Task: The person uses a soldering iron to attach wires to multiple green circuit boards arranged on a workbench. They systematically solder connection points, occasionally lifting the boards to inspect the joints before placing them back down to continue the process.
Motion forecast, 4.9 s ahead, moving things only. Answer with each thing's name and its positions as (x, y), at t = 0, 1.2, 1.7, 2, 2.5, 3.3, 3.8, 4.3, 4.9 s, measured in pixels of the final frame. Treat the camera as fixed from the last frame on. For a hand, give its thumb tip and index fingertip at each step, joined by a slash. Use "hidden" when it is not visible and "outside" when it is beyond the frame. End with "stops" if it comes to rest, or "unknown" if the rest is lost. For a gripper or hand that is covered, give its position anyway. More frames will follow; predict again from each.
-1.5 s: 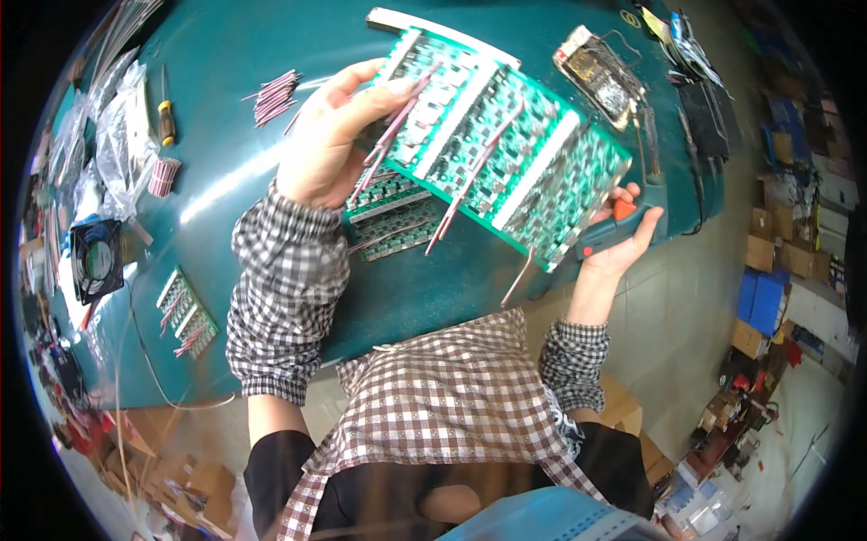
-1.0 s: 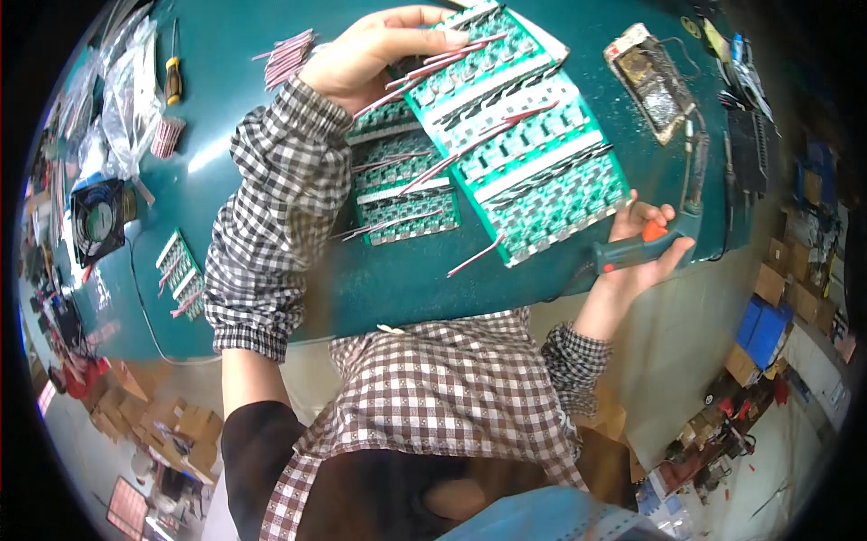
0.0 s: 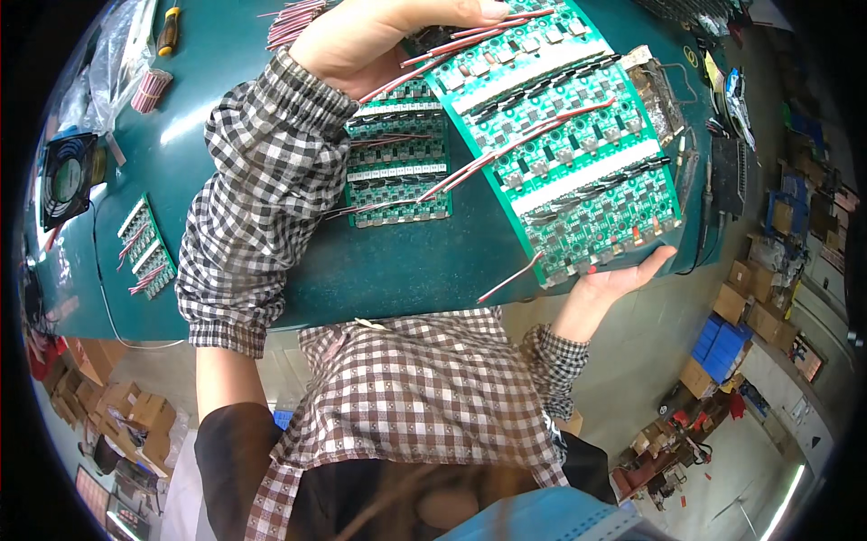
teal soldering gun: (673, 237) (730, 240) (729, 234) (729, 236) (732, 237) (644, 238) (608, 212) (608, 186) (597, 172)
green circuit board panel with wires: (555, 139) (582, 108) (579, 111) (578, 118) (580, 124) (485, 139) (483, 143) (488, 146) (478, 138)
green circuit board panel with wires: (396, 149) (396, 149) (396, 149) (396, 149) (396, 149) (396, 149) (390, 153) (373, 157) (377, 150)
left hand: (496, 8)/(510, 5) (471, 9)/outside (470, 14)/outside (471, 27)/(477, 18) (472, 33)/(484, 26) (506, 79)/(501, 49) (459, 72)/(457, 26) (419, 117)/(441, 51) (421, 112)/(448, 35)
right hand: (674, 250)/(652, 224) (688, 205)/(716, 185) (688, 202)/(716, 183) (691, 203)/(716, 182) (689, 203)/(717, 183) (650, 250)/(629, 215) (608, 219)/(582, 187) (604, 185)/(578, 159) (590, 171)/(566, 149)

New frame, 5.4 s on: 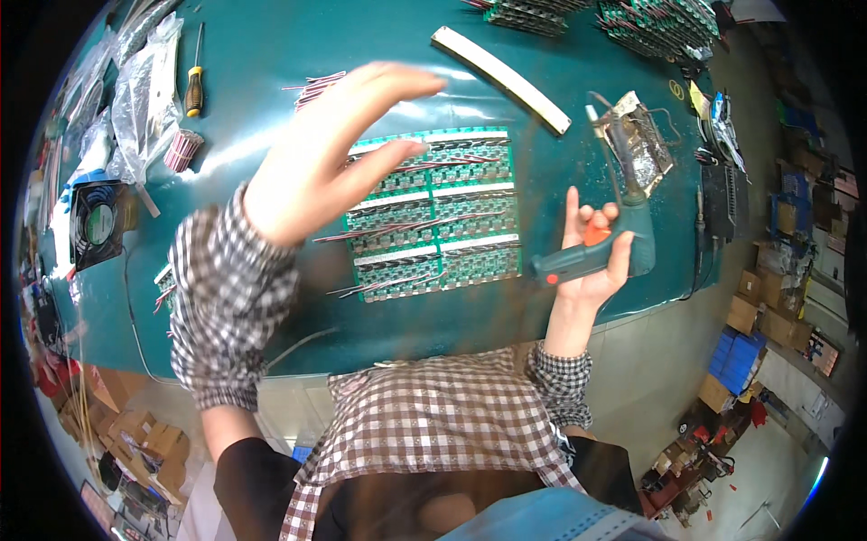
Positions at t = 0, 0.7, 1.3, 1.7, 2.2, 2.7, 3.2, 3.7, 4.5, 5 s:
teal soldering gun: (630, 234) (627, 240) (651, 266) (624, 303) (603, 309) (694, 274) (683, 320) (600, 337) (590, 340) (608, 338)
long white bar: (505, 76) (497, 99) (508, 120) stops
left hand: (407, 144)/(444, 82) (486, 111)/(507, 94) (472, 77)/(468, 24) (524, 192)/(529, 182) (500, 188)/(510, 185) (412, 243)/(414, 226) (376, 264)/(372, 248) (420, 287)/(424, 275) (406, 290)/(411, 281) (530, 500)/(565, 516)
right hand: (630, 234)/(609, 210) (631, 236)/(611, 216) (652, 268)/(626, 241) (619, 316)/(592, 281) (589, 321)/(571, 284) (681, 263)/(679, 251) (663, 300)/(662, 280) (587, 350)/(572, 323) (568, 357)/(563, 323) (594, 348)/(580, 319)

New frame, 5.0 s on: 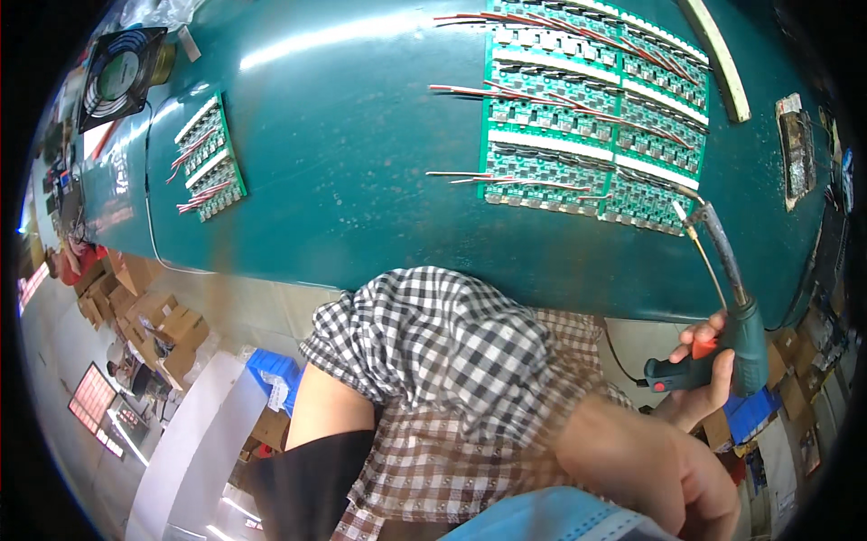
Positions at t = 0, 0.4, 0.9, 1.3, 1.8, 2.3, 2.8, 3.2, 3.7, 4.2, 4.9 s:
teal soldering gun: (741, 346) (738, 343) (735, 340) (730, 344) (756, 327) (768, 346) (769, 309) (772, 298) stops
green circuit board panel with wires: (661, 124) (661, 124) (661, 124) (661, 124) (644, 127) (637, 137) (714, 136) (739, 142) (738, 145) (649, 127) (649, 126)
left hand: outside (679, 539)/outside (681, 537)/outside (709, 479)/(726, 476) (643, 57)/(637, 5) (650, 69)/(639, 12) (739, 58)/(715, 13) outside outside (678, 48)/(673, 25) (672, 47)/(665, 22)
right hand: (727, 354)/(715, 312) (726, 352)/(713, 308) (720, 350)/(706, 307) (712, 355)/(699, 315) (751, 333)/(740, 295) (774, 350)/(770, 320) (777, 313)/(772, 283) stops

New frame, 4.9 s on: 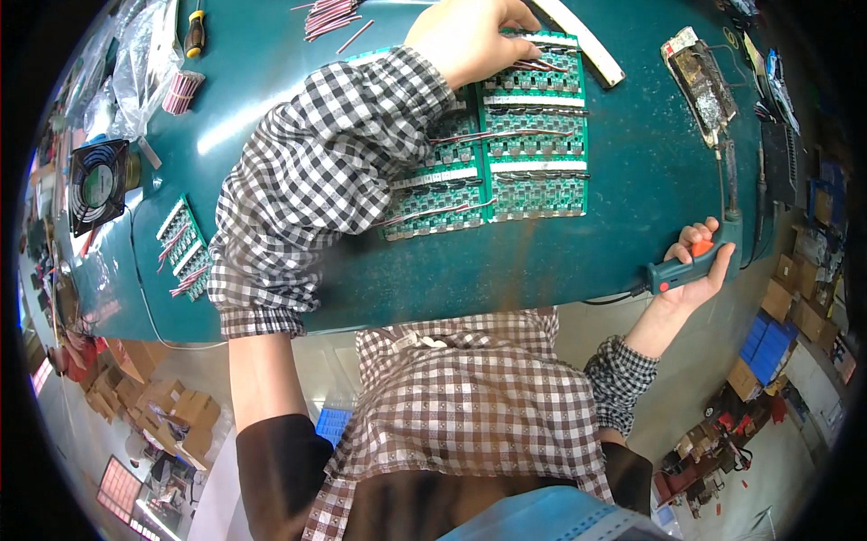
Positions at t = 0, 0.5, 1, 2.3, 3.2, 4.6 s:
teal soldering gun: (726, 246) (725, 245) (726, 244) (775, 314) (688, 304) (662, 299)
green circuit board panel with wires: (534, 127) (524, 126) (531, 131) (513, 121) stops
left hand: (529, 49)/(524, 26) (514, 42)/(507, 22) (516, 44)/(512, 27) (437, 205)/(438, 201) (571, 192)/(584, 188) (472, 211)/(473, 208)
right hand: (731, 249)/(713, 224) (731, 248)/(713, 222) (732, 248)/(714, 222) (765, 297)/(762, 262) (687, 323)/(659, 283) (637, 320)/(628, 285)

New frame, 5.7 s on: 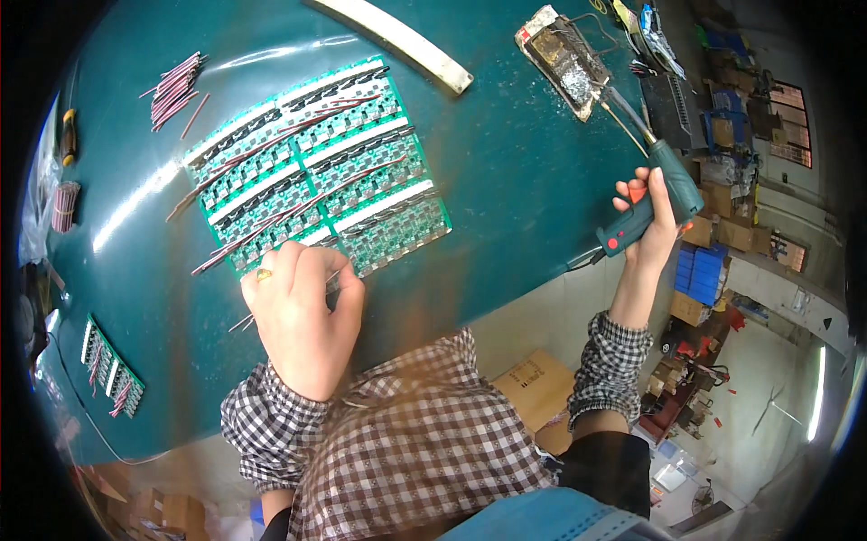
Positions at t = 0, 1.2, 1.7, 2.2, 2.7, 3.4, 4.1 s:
teal soldering gun: (671, 187) (691, 277) (606, 207) (661, 192) (677, 233) (637, 262) (567, 297)
left hand: (337, 272)/(336, 270) (338, 269)/(336, 270) (332, 273)/(332, 273) (336, 278)/(332, 277) (330, 272)/(329, 276) (349, 259)/(346, 256) (346, 266)/(340, 264)
right hand: (656, 172)/(643, 170) (666, 267)/(651, 236) (608, 213)/(622, 177) (630, 189)/(637, 176) (665, 223)/(649, 215) (636, 275)/(601, 247) (531, 331)/(526, 293)

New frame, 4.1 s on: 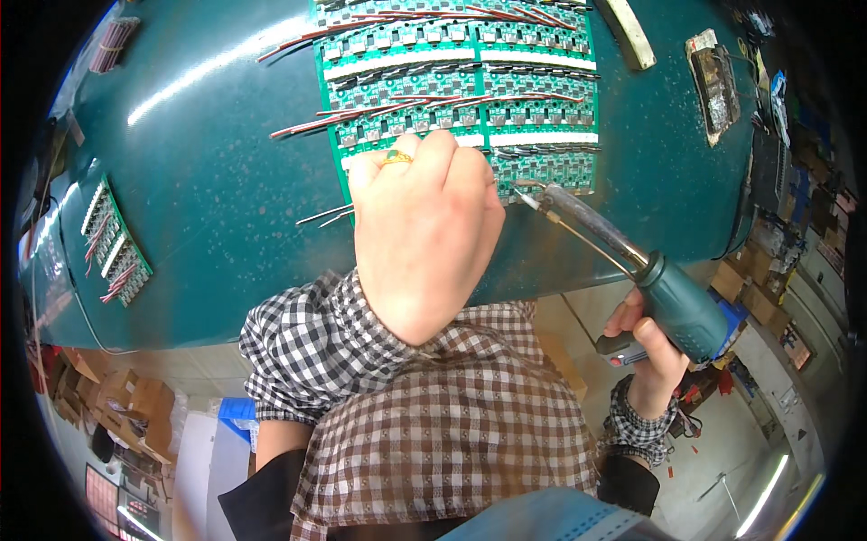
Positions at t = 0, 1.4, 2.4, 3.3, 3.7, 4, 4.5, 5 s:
right hand: (636, 325)/(635, 285) (626, 325)/(633, 286) (631, 323)/(637, 274) (627, 328)/(639, 283) (628, 323)/(633, 277) (631, 320)/(636, 275) (635, 316)/(632, 278) (613, 324)/(619, 274)

